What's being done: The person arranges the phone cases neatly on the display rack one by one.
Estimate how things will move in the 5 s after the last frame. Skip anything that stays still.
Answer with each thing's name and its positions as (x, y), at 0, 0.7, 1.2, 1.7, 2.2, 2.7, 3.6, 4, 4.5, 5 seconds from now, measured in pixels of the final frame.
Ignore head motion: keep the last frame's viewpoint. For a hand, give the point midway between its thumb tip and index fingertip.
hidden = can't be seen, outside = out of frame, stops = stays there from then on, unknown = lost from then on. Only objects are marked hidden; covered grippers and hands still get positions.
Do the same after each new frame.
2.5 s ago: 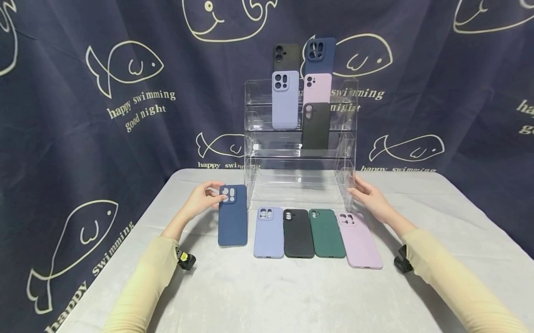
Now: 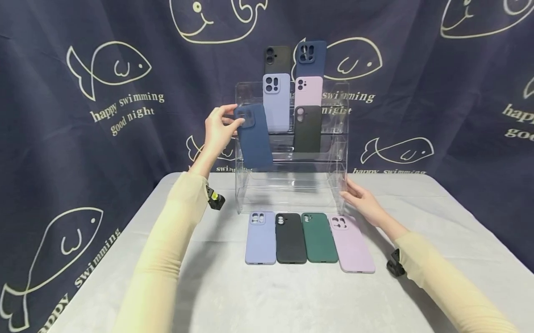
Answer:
slate blue phone case: (255, 135) (266, 124) (270, 128) stops
left hand: (245, 112) (257, 103) (264, 108) (263, 117) (258, 125) (256, 145) (258, 192) (259, 206) (260, 217) (258, 217)

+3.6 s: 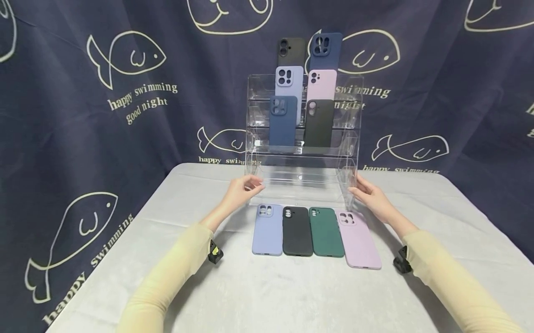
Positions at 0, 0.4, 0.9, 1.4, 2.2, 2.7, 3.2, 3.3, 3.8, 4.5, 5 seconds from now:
lavender blue phone case: (268, 229) (268, 229) (267, 232) (266, 235) (267, 241) (265, 237) (269, 227) (269, 225) (270, 218) (276, 198) (286, 176)
left hand: (267, 185) (268, 199) (269, 210) (267, 210) (264, 220) (264, 213) (270, 200) (270, 197) (269, 191) (272, 173) (280, 151)

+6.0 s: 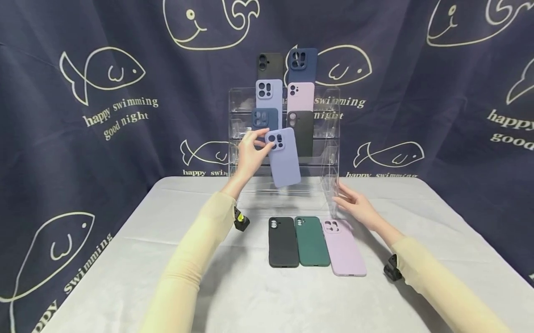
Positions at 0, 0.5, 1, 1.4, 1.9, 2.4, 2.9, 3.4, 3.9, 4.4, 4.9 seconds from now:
lavender blue phone case: (284, 157) (286, 156) (294, 158) stops
black phone case: (284, 241) (284, 241) (284, 241) (284, 241) (284, 241) (284, 241) (284, 241) (284, 241) (282, 243) (282, 247) (282, 253)
left hand: (276, 135) (281, 135) (291, 138) (293, 141) (283, 150) (278, 175) (277, 200) (279, 213) (278, 222) (275, 222) (276, 230)

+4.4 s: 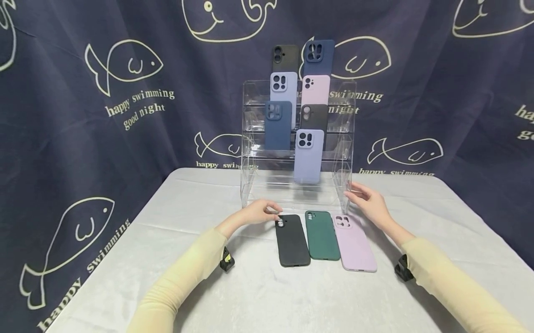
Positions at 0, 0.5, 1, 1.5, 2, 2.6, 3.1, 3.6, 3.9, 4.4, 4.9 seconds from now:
black phone case: (292, 240) (293, 246) (294, 247) (287, 245) (279, 232) (277, 224) (272, 201) (270, 176) (268, 164) (269, 148) (275, 155)
left hand: (286, 216) (286, 223) (285, 228) (283, 224) (281, 207) (276, 198) (267, 178) (264, 154) (262, 142) (262, 128) (271, 135)

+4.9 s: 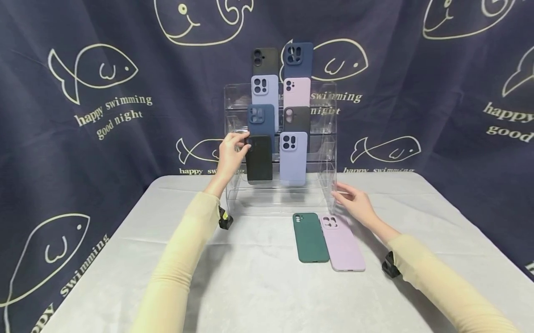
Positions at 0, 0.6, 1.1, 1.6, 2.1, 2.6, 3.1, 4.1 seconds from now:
dark green phone case: (310, 237) (310, 237) (310, 237) (310, 237) (310, 237) (310, 236) (310, 242) (310, 252)
left hand: (254, 138) (253, 144) (268, 164) (283, 186) (301, 204) (305, 219) (302, 226) (300, 226)

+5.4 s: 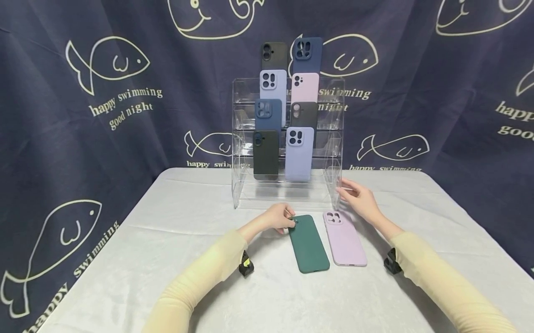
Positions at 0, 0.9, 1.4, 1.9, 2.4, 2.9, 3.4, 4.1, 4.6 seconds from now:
dark green phone case: (308, 243) (306, 233) (304, 227) (302, 219) (298, 192) (297, 171) (299, 175) (299, 179) (301, 181)
left hand: (300, 222) (301, 208) (302, 202) (301, 195) (297, 170) (292, 150) (296, 155) (295, 160) (309, 172)

